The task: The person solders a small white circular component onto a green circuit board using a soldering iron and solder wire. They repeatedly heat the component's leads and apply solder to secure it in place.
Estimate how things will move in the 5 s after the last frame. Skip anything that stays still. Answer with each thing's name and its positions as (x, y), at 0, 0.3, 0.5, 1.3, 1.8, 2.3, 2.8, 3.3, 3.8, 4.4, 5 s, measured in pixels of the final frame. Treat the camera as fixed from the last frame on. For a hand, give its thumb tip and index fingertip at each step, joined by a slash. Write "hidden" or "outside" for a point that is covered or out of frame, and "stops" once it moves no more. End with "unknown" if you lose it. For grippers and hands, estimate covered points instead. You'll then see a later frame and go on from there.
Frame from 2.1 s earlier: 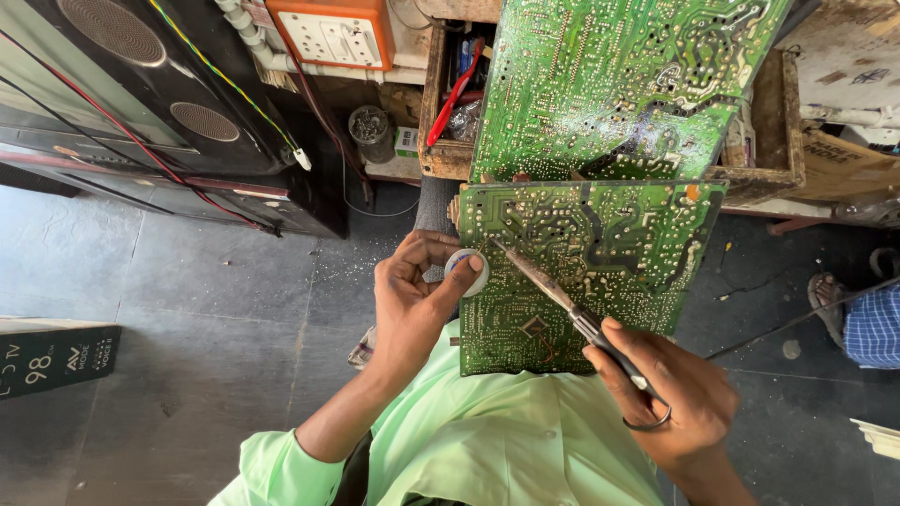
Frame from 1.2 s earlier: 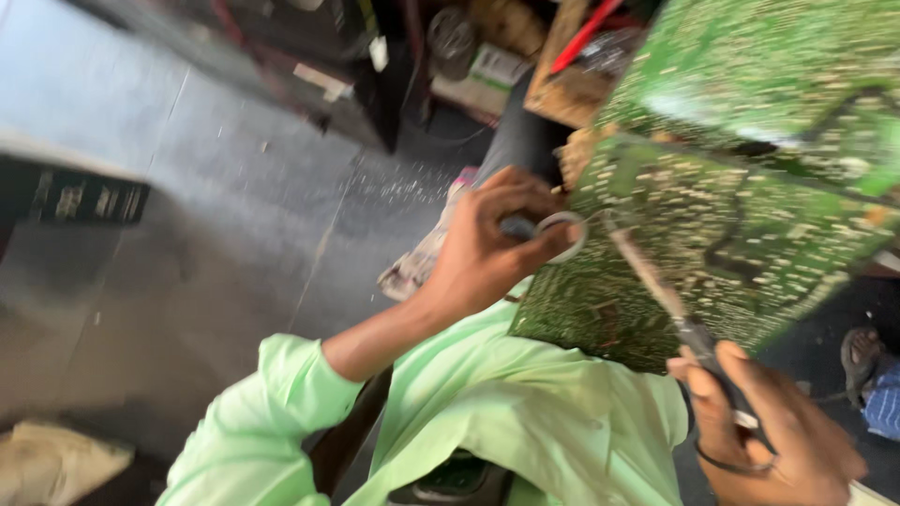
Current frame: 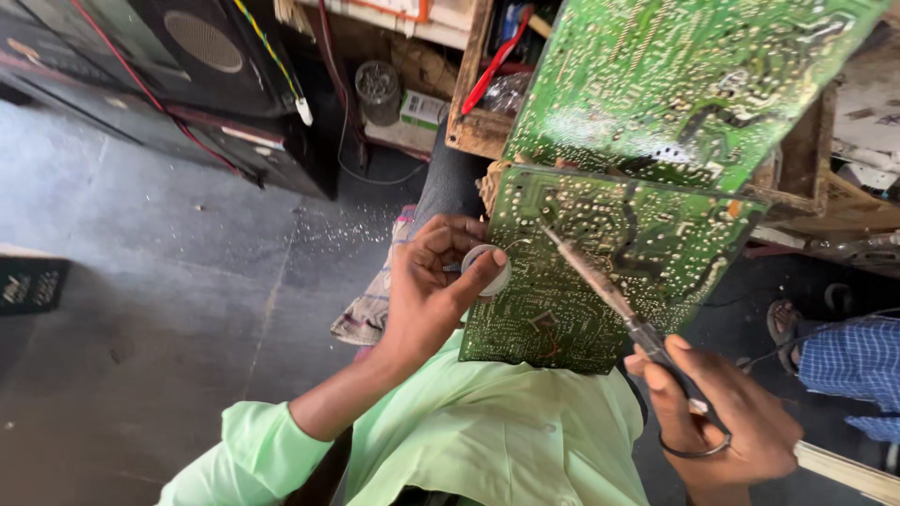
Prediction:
soldering iron with black handle: (633, 323) (617, 326) (610, 323) (608, 322) (604, 321) (605, 320) (616, 317) (618, 316) (648, 331) (694, 321) (634, 329)
small white round spool of wick: (485, 270) (496, 261) (495, 261) (497, 264) (502, 263) (503, 263) (507, 268) (508, 268) (423, 251) (334, 188) (502, 272)
left hand: (495, 248)/(489, 239) (508, 247)/(499, 244) (510, 246)/(501, 249) (507, 247)/(498, 255) (512, 247)/(500, 256) (516, 252)/(502, 256) (512, 261)/(505, 258) (516, 262)/(509, 256) (410, 254)/(413, 240) (334, 185)/(331, 191) (511, 260)/(498, 266)
right hand: (656, 356)/(675, 329) (638, 364)/(658, 339) (630, 361)/(654, 339) (621, 355)/(647, 335) (611, 356)/(644, 332) (613, 356)/(645, 329) (630, 351)/(660, 324) (638, 352)/(666, 325) (712, 354)/(668, 349) (729, 349)/(721, 335) (655, 361)/(678, 337)

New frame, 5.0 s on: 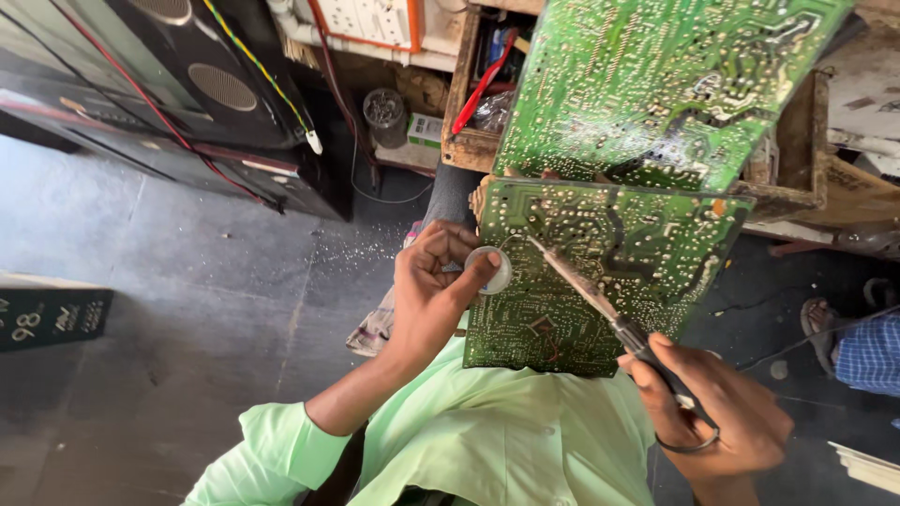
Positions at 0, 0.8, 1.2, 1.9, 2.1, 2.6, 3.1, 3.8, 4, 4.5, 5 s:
soldering iron with black handle: (617, 322) (603, 321) (601, 318) (591, 318) (585, 324) (594, 320) (603, 322) (681, 307) (738, 311) outside outside
small white round spool of wick: (488, 270) (496, 268) (494, 266) (495, 266) (496, 266) (495, 271) (501, 273) (306, 238) (320, 205) (543, 125) hidden
left hand: (495, 258)/(484, 265) (498, 253)/(492, 261) (495, 252)/(486, 260) (497, 252)/(487, 264) (497, 252)/(487, 263) (501, 260)/(488, 267) (509, 264)/(497, 271) (323, 236)/(314, 234) (330, 216)/(321, 217) (551, 122)/(559, 92) outside
right hand: (639, 353)/(660, 328) (617, 355)/(637, 336) (615, 356)/(634, 332) (599, 356)/(629, 325) (588, 361)/(617, 332) (603, 358)/(630, 330) (620, 356)/(642, 330) (694, 358)/(708, 322) (720, 336)/(734, 307) outside outside

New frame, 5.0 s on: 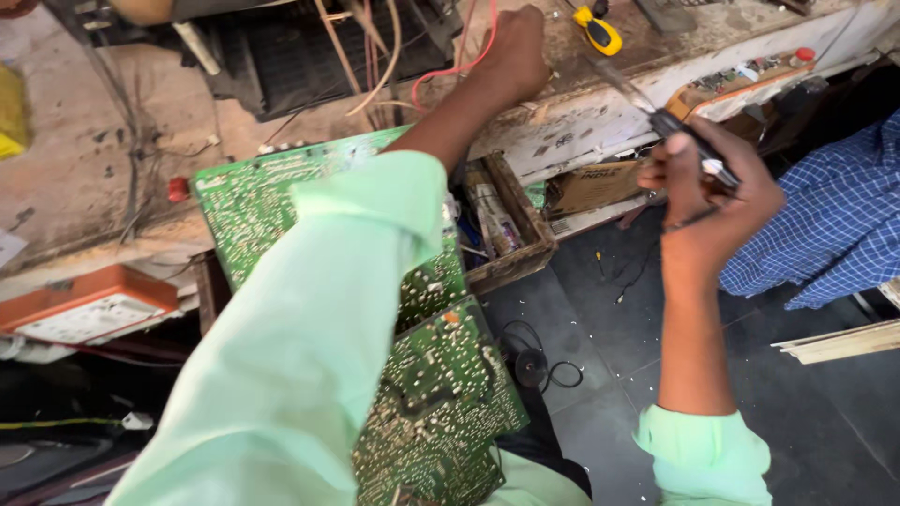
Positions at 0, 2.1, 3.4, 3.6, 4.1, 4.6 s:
soldering iron with black handle: (658, 117) (555, 343) (363, 482) (363, 480) (357, 482) (347, 491)
small white round spool of wick: hidden (227, 454) (266, 477) stops
left hand: (539, 64)/(531, 33) (231, 444)/(224, 437) (253, 463)/(254, 464) stops
right hand: (683, 137)/(687, 127) (561, 363)/(541, 347) (395, 497)/(383, 481) (393, 497)/(383, 482) (393, 503)/(370, 490) outside/(357, 494)

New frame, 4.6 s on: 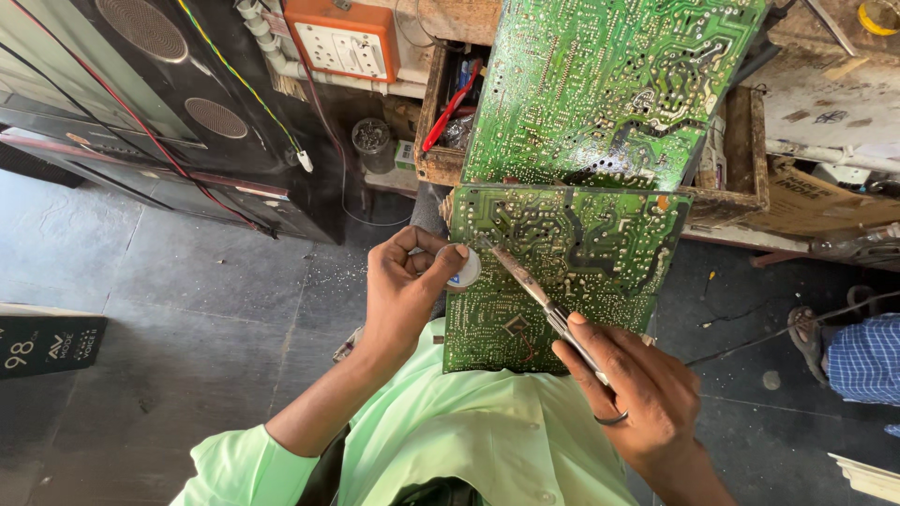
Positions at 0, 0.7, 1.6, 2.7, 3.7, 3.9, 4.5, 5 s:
soldering iron with black handle: (551, 309) (550, 311) (558, 306) (560, 314) (586, 307) (593, 318) (570, 320) (572, 318)
small white round spool of wick: (458, 267) (459, 263) (463, 265) (448, 269) (421, 274) (458, 280) (469, 272) (469, 272)
left hand: (460, 248)/(455, 252) (464, 248)/(457, 251) (467, 258)/(457, 255) (458, 260)/(448, 251) (413, 264)/(408, 258) (463, 261)/(452, 257) (471, 256)/(465, 259) (471, 257)/(468, 263)
right hand: (561, 346)/(576, 313) (552, 348)/(578, 312) (571, 340)/(589, 308) (595, 351)/(608, 325) (611, 349)/(629, 306) (615, 342)/(637, 323) (589, 351)/(606, 327) (584, 351)/(598, 326)

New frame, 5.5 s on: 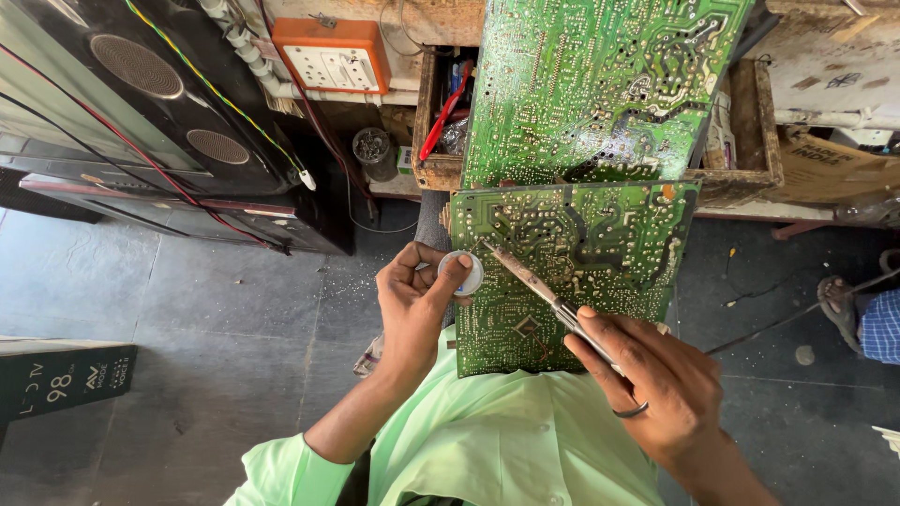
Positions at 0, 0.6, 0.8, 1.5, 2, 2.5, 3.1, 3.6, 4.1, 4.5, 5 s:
soldering iron with black handle: (561, 309) (551, 312) (549, 312) (563, 307) (568, 303) (577, 296) (581, 307) (617, 326) (601, 300) (587, 315) (581, 312)
small white round spool of wick: (460, 273) (465, 272) (465, 270) (465, 273) (470, 277) (471, 275) (462, 277) (334, 289) (423, 275) (461, 272) (466, 270)
left hand: (461, 258)/(457, 265) (465, 261)/(457, 266) (464, 260)/(456, 264) (464, 263)/(457, 263) (473, 268)/(462, 271) (473, 270)/(469, 264) (466, 267)/(461, 260) (342, 267)/(334, 264) (425, 263)/(418, 256) (470, 254)/(461, 262) (474, 254)/(466, 261)
right hand: (575, 339)/(588, 308) (560, 347)/(579, 312) (557, 353)/(567, 322) (575, 339)/(589, 303) (587, 336)/(594, 306) (597, 324)/(609, 288) (612, 333)/(625, 301) (650, 335)/(660, 303) (627, 327)/(644, 297) (610, 343)/(628, 317) (601, 341)/(618, 316)

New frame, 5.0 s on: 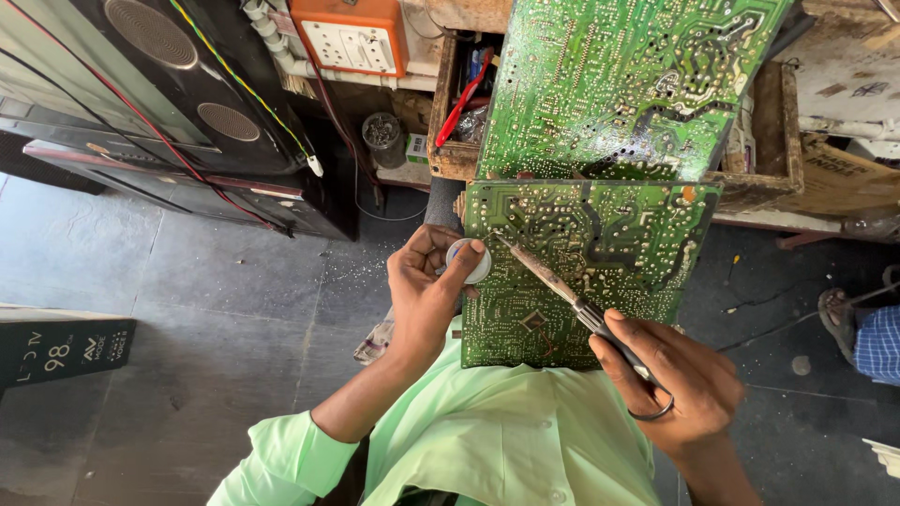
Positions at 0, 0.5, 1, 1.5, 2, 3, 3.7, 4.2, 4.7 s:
soldering iron with black handle: (582, 306) (575, 306) (569, 306) (560, 303) (570, 288) (578, 297) (585, 289) (584, 298) (585, 314)
left hand: (477, 244)/(468, 251) (476, 245)/(469, 251) (475, 245)/(466, 253) (479, 247)/(470, 254) (488, 260)/(472, 251) (481, 252)/(472, 254) (483, 253)/(475, 255) (481, 256)/(472, 259) (475, 258)/(471, 255)
right hand: (601, 337)/(619, 312) (589, 337)/(604, 315) (578, 335)/(596, 305) (568, 339)/(590, 305) (590, 335)/(592, 293) (594, 325)/(620, 298) (599, 321)/(622, 285) (604, 327)/(625, 295) (602, 340)/(625, 314)

